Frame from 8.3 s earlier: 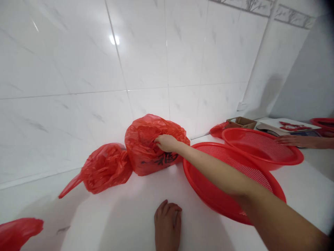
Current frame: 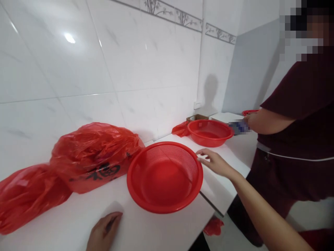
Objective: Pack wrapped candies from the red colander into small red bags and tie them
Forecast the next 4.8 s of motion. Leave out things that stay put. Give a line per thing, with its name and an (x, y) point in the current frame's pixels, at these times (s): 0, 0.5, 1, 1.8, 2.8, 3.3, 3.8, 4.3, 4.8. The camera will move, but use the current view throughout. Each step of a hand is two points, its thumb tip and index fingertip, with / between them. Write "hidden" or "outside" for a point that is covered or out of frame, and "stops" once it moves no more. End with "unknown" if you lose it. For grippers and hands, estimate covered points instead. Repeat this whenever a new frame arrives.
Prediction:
red plastic colander: (165, 176) (165, 176) (165, 176) (198, 154) stops
red plastic colander: (210, 132) (210, 131) (207, 130) (156, 190) (175, 162) stops
small crumpled red plastic bag: hidden hidden hidden hidden hidden (93, 146) (85, 116) (99, 216) (84, 250)
right hand: (200, 157)/(197, 154) (209, 143)/(214, 137) (212, 148)/(217, 148) (189, 200)/(193, 191) (152, 188)/(152, 175) (90, 149)/(89, 149) (102, 106)/(90, 91) (79, 240)/(75, 220) (128, 219)/(128, 224)

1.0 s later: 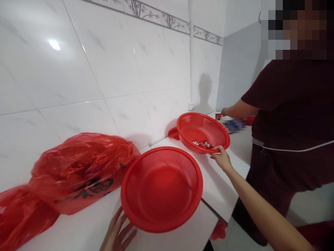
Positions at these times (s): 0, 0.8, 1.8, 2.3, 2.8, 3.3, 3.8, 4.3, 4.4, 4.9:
red plastic colander: (162, 188) (195, 163) stops
red plastic colander: (203, 132) (153, 205) (171, 171) stops
small crumpled red plastic bag: hidden hidden hidden (80, 162) (63, 132) (85, 250) outside outside outside outside
left hand: (123, 209)/(125, 203) (114, 225)/(118, 219) (109, 235)/(114, 232) (108, 237)/(112, 233) (98, 234)/(101, 224) outside/(93, 234) outside outside outside outside
right hand: (209, 151)/(214, 150) (189, 215)/(193, 204) (147, 206)/(147, 189) (77, 165)/(75, 166) (82, 120)/(67, 103) outside (122, 245)/outside outside outside/(123, 242) outside

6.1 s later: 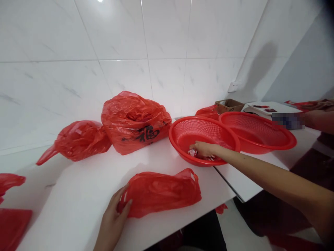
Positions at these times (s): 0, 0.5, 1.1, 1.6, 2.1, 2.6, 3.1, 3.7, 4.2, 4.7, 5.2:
small crumpled red plastic bag: (161, 193) (175, 220) (165, 193) (172, 195) (172, 196) (169, 197) (165, 195) (164, 194) (168, 192) (167, 185) (161, 191)
pair of red and white wrapped candies: (194, 151) (156, 193) (159, 181) (159, 185) (159, 185) (159, 185) (159, 185) (154, 184) (155, 194) (157, 188) (156, 189)
red wrapped candy: (210, 157) (210, 157) (210, 157) (203, 153) (197, 150) (170, 201) (169, 200) (169, 200) (169, 200) (171, 187) (172, 186)
left hand: (132, 198)/(129, 184) (141, 189)/(139, 179) (142, 191)/(140, 187) (132, 187)/(142, 182) (133, 188)/(140, 179) (131, 187)/(134, 179) (131, 187)/(134, 178) (130, 186)/(134, 176) (156, 193)/(154, 191) (155, 185)/(151, 185) (124, 212)/(124, 212)
right hand: (199, 153)/(191, 151) (167, 200)/(158, 189) (171, 183)/(159, 174) (188, 154)/(183, 146) (199, 151)/(198, 150) (175, 202)/(174, 188) (165, 175)/(164, 175) (158, 177)/(158, 174) (167, 196)/(158, 194) (172, 182)/(171, 177) (201, 189)/(196, 176)

